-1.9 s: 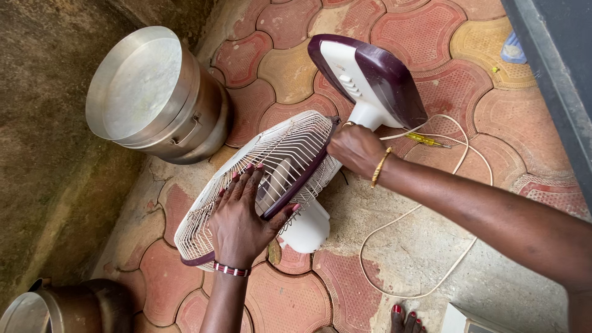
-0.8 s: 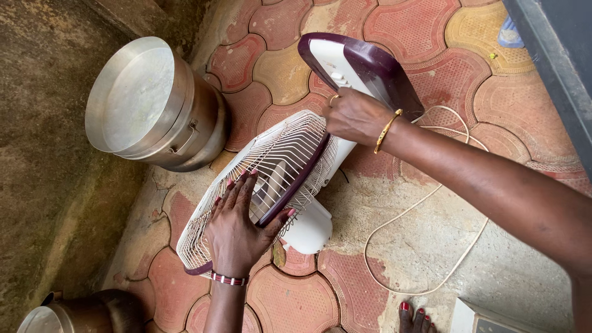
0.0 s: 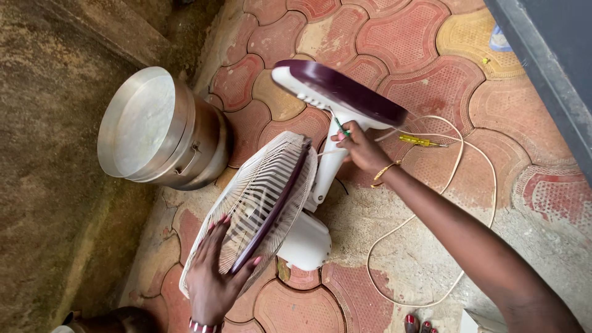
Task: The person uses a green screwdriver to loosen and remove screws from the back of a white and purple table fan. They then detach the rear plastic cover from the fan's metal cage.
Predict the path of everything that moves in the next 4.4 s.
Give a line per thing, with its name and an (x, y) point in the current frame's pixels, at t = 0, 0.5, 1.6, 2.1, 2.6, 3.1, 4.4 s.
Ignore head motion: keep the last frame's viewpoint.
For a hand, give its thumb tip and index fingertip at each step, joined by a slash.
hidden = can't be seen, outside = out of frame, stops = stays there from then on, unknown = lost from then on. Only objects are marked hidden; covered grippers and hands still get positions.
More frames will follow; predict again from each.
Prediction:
white and purple table fan: (296, 176) (293, 186) (279, 165) (274, 164) (266, 165) (254, 177) (224, 190)
green screwdriver: (343, 130) (304, 151) (289, 160) (283, 167) (308, 173) (315, 175) (295, 233)
left hand: (260, 260)/(222, 220) (244, 297)/(211, 263) (271, 191)/(258, 180) (271, 199)/(248, 166) (270, 213)/(263, 161) (264, 222)/(251, 162) (229, 228)/(227, 188)
right hand: (339, 134)/(339, 134) (298, 145)/(292, 146) (276, 167)/(275, 161) (276, 177)/(275, 176) (299, 184)/(294, 168) (315, 192)/(305, 170) (296, 250)/(286, 230)

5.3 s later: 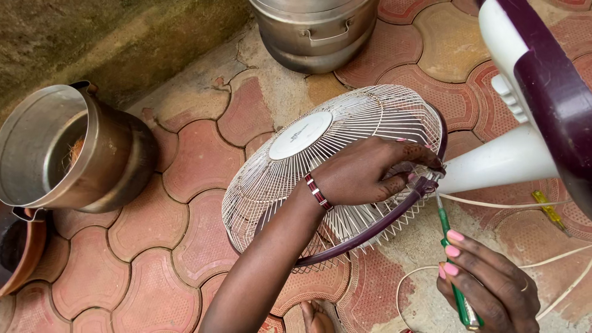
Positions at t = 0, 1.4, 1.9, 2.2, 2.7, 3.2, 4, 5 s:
white and purple table fan: (430, 162) (426, 167) (424, 169) (425, 163) (451, 170) (465, 172) (463, 167) (462, 160)
green screwdriver: (452, 259) (441, 248) (444, 236) (418, 228) (401, 235) (426, 227) (411, 234) (416, 229)
left hand: (405, 179)/(439, 166) (413, 187)/(441, 166) (426, 187)/(440, 176) (420, 185)/(445, 166) (408, 212)/(424, 212) (414, 209)/(427, 207) (405, 215)/(411, 204) (401, 217)/(415, 203)
right hand: (432, 268)/(449, 266) (425, 247)/(436, 246) (428, 232)/(435, 228) (415, 238)/(404, 223) (397, 257)/(394, 222) (391, 269)/(389, 248) (394, 282)/(400, 257) (395, 277)/(399, 267)

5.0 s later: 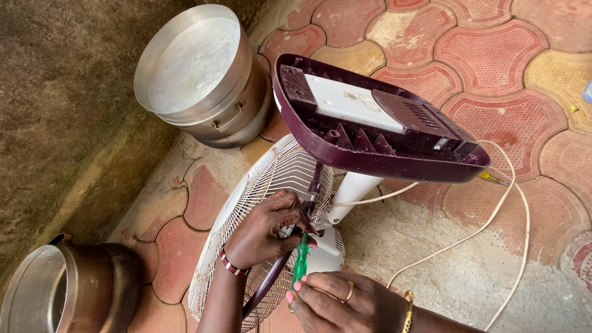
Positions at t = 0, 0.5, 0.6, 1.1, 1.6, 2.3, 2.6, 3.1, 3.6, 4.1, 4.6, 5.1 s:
white and purple table fan: (328, 180) (322, 185) (322, 187) (321, 185) (318, 184) (320, 185) (318, 186) (318, 185) (327, 188) (334, 186) (344, 184) (345, 186)
green screwdriver: (302, 257) (312, 253) (314, 248) (313, 241) (314, 237) (318, 234) (317, 232) (318, 231) (313, 237) (314, 257) (323, 247) (314, 251)
left hand: (306, 247)/(308, 231) (315, 230)/(317, 184) (314, 229)/(319, 188) (312, 229)/(320, 194) (313, 223)/(324, 190) (316, 232)/(332, 186) (317, 234)/(335, 195) (317, 233)/(329, 214) (316, 229)/(323, 221) (321, 236)/(319, 223) (325, 240)/(324, 230) (329, 241)/(319, 229)
right hand: (299, 307)/(294, 297) (313, 289)/(310, 279) (315, 284)/(312, 274) (318, 290)/(302, 273) (318, 288)/(300, 267) (317, 281)/(303, 271) (316, 277)/(304, 263) (317, 276)/(304, 260) (300, 281)/(297, 266) (311, 292)/(314, 280) (316, 299)/(315, 288) (310, 309)/(293, 277)

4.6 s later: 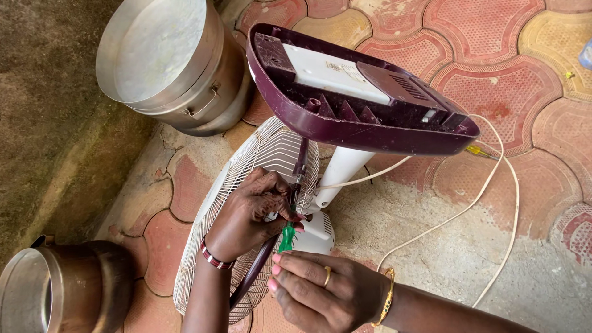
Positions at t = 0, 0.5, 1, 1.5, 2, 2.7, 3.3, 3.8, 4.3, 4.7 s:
white and purple table fan: (313, 169) (314, 171) (317, 169) (318, 169) (321, 166) (314, 167) (289, 172) (285, 176) (283, 176) (276, 172)
green screwdriver: (287, 239) (276, 244) (277, 239) (279, 234) (280, 230) (295, 228) (286, 237) (283, 239) (279, 250) (334, 247)
left hand: (296, 229)/(292, 219) (299, 230)/(288, 218) (303, 228)/(287, 215) (303, 225)/(295, 213) (302, 222)/(290, 211) (283, 215)/(292, 195) (275, 208)/(282, 189) (268, 216)/(282, 204) (260, 222)/(268, 198) (271, 216)/(266, 182)
right hand: (279, 293)/(277, 283) (273, 305)/(254, 273) (269, 299)/(261, 280) (266, 313)/(248, 273) (261, 304)/(252, 271) (292, 285)/(289, 271) (290, 287)/(278, 275) (286, 282)/(272, 271) (271, 300)/(259, 295) (319, 243)/(315, 230)

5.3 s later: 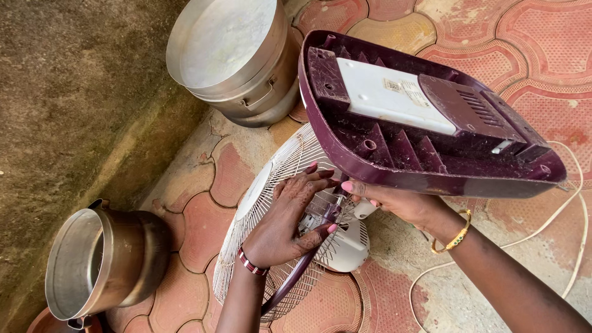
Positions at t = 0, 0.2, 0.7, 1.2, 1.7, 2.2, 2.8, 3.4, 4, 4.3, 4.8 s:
white and purple table fan: (352, 176) (350, 179) (350, 175) (369, 175) (363, 174) (370, 172) (368, 178) (358, 179) (363, 177) (366, 178) (370, 179)
green screwdriver: (392, 231) (387, 220) (379, 198) (382, 183) (360, 170) (418, 197) (370, 249) (367, 243) (370, 231) (366, 232) (356, 227)
left hand: (338, 233)/(332, 181) (338, 240)/(324, 191) (331, 218)/(327, 180) (364, 237)/(351, 150) (350, 223)/(358, 158) (354, 220)/(369, 161) (363, 224)/(360, 151) (360, 223)/(357, 139) (363, 225)/(362, 149) (360, 226)/(363, 151) (351, 220)/(359, 159)
right hand: (356, 187)/(354, 200) (360, 188)/(348, 183) (354, 205)/(350, 190) (381, 192)/(380, 161) (374, 182)/(365, 163) (410, 213)/(415, 182) (376, 292)/(374, 293) (360, 273)/(362, 277) (367, 261)/(366, 266) (361, 261)/(355, 262) (346, 276)/(341, 263)

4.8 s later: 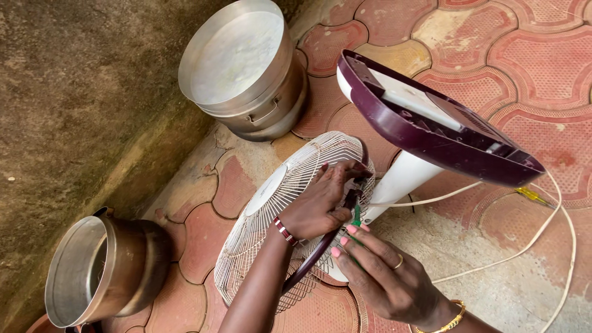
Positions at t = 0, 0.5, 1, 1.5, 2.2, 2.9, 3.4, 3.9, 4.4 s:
green screwdriver: (355, 220) (358, 227) (350, 245) (353, 240) (350, 236) (352, 244) stops
left hand: (350, 217)/(358, 162) (352, 207)/(356, 160) (345, 207)/(360, 171) (364, 192)/(359, 167) (368, 194)/(363, 166) (358, 191)/(354, 158) (352, 192)/(353, 159) (352, 194)/(353, 159) (357, 193)/(355, 157)
right hand: (346, 265)/(342, 251) (345, 276)/(338, 256) (339, 275)/(337, 265) (344, 273)/(330, 264) (334, 291)/(331, 274) (336, 289)/(344, 285) (350, 287)/(351, 289) (353, 285)/(346, 289) (350, 287)/(345, 289)

